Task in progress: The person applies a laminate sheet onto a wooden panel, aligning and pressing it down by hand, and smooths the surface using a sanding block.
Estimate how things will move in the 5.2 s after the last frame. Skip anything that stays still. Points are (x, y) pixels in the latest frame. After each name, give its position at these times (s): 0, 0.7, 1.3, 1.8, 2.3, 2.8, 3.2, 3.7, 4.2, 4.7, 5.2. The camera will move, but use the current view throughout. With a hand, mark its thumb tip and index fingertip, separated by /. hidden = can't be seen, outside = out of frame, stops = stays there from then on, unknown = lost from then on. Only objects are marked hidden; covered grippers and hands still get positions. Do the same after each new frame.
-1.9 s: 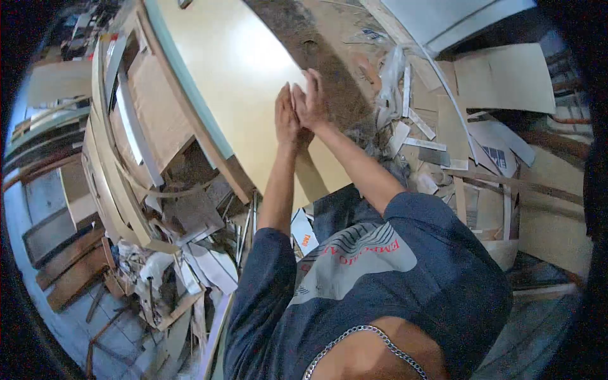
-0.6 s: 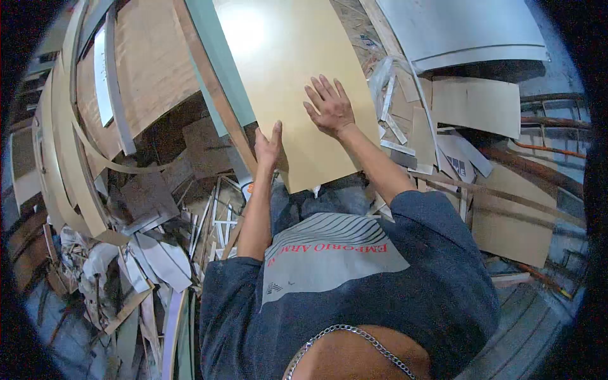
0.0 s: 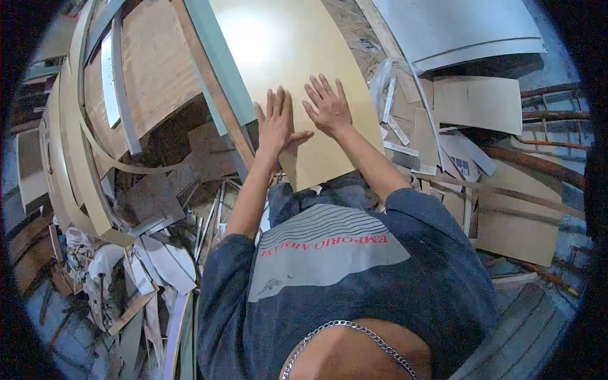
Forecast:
glossy cream laminate sheet: (290, 71) (294, 59) (293, 48) (297, 47) (302, 43) (300, 38) (299, 44) (299, 42) (293, 47) (291, 50) (285, 43)
left hand: (310, 134)/(281, 93) (325, 131)/(307, 79) (329, 122)/(316, 73) (332, 123)/(319, 72) (346, 117)/(328, 69) unknown
right hand: (306, 103)/(307, 85) (327, 97)/(325, 85) (329, 97)/(331, 83) (355, 75)/(363, 81) (370, 74)/(367, 77) (371, 71)/(371, 70) (351, 76)/(360, 68) (336, 86)/(341, 74) (335, 119)/(328, 77) (331, 100)/(329, 73) (329, 82)/(330, 72)

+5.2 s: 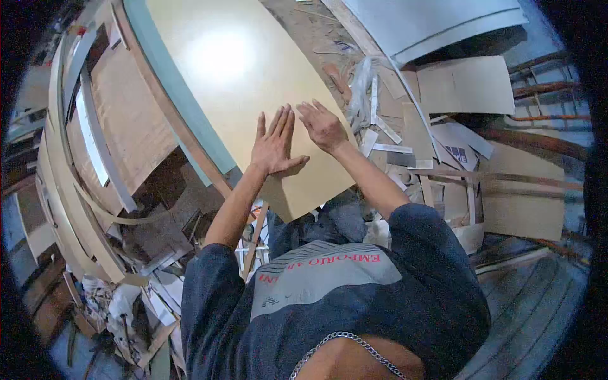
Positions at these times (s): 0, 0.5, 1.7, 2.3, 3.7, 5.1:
glossy cream laminate sheet: (245, 85) (254, 90) (257, 81) (255, 81) (243, 74) (241, 79)
right hand: (300, 120)/(298, 107) (312, 119)/(310, 107) (314, 113)/(322, 100) (318, 115)/(321, 107) (304, 116)/(308, 100) (297, 96)/(299, 86)

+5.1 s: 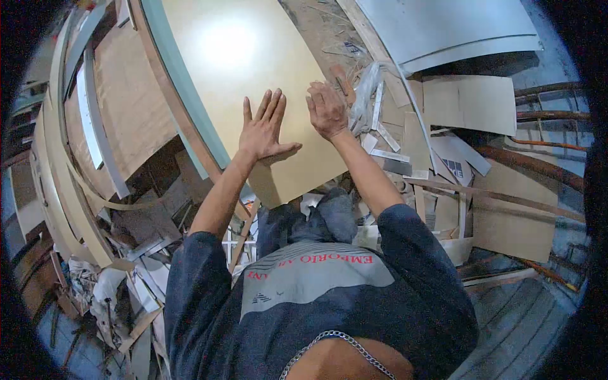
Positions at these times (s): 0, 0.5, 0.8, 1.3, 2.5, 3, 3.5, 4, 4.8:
glossy cream laminate sheet: (252, 74) (248, 75) (250, 72) (250, 73) (270, 66) (283, 58) (302, 66) (316, 75) (325, 76)
right hand: (307, 98)/(310, 88) (292, 104)/(302, 91) (296, 103)/(304, 92) (308, 96)/(313, 88) (328, 126)/(338, 109) (341, 126)/(339, 115) (335, 123)/(338, 118) (338, 123)/(339, 111) (345, 127)/(341, 116)

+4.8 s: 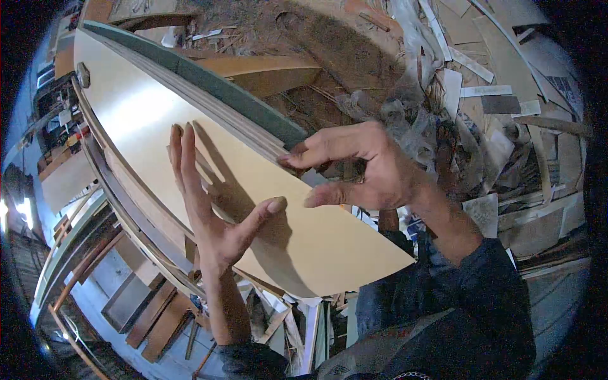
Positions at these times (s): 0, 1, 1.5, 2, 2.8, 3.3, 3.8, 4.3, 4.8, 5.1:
glossy cream laminate sheet: (171, 133) (122, 146) (112, 152) (116, 156) (115, 161) (115, 158) (114, 159) (118, 154) stops
left hand: (281, 203)/(188, 130) (290, 210)/(193, 118) (289, 197)/(193, 119) (291, 197)/(201, 113) (296, 200)/(193, 120) (300, 205)/(199, 118) (292, 200)/(200, 116) (287, 193)/(201, 115) (286, 193)/(206, 116) (285, 197)/(201, 118)
right hand: (310, 199)/(294, 164) (292, 191)/(298, 166) (294, 189)/(296, 170) (283, 189)/(296, 156) (285, 197)/(298, 158) (283, 201)/(297, 161) (286, 201)/(297, 157) stops

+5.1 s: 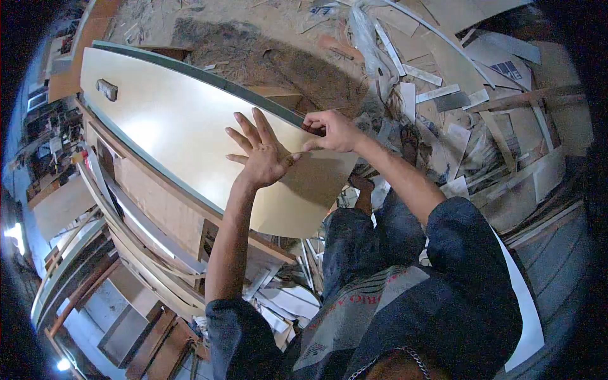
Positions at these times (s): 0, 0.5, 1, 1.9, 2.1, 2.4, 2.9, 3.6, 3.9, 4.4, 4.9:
glossy cream laminate sheet: (192, 128) (194, 131) (194, 131) (195, 137) (196, 136) (216, 127) (224, 110) (226, 150) (219, 155) (190, 154) (190, 163)
left hand: (298, 157)/(254, 113) (307, 159)/(253, 113) (307, 161)/(253, 112) (302, 162)/(256, 115) (303, 164)/(258, 116) (301, 164)/(256, 117) (303, 160)/(255, 117) (304, 164)/(253, 120) (299, 178)/(248, 136) (296, 187)/(246, 137) (297, 191)/(245, 142)
right hand: (302, 151)/(306, 133) (304, 152)/(307, 133) (303, 152)/(305, 134) (294, 147)/(302, 129) (296, 146)/(302, 129) (310, 141)/(312, 133) (311, 142)/(303, 119) (293, 149)/(284, 120) (292, 156)/(279, 122) (293, 170)/(276, 123) (292, 175)/(242, 132)

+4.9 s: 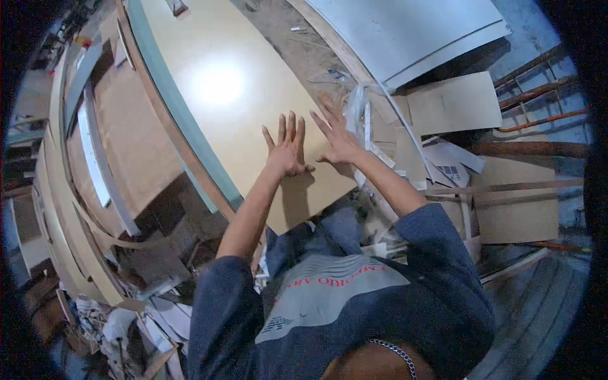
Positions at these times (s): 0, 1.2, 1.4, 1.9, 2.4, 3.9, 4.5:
glossy cream laminate sheet: (242, 106) (267, 122) (267, 118) (261, 119) (258, 120) (258, 123) hidden
right hand: (318, 159)/(315, 110) (319, 160)/(293, 132) (316, 164)/(289, 139) (304, 168)/(283, 142) (301, 168)/(279, 145) (308, 194)/(277, 149) unknown

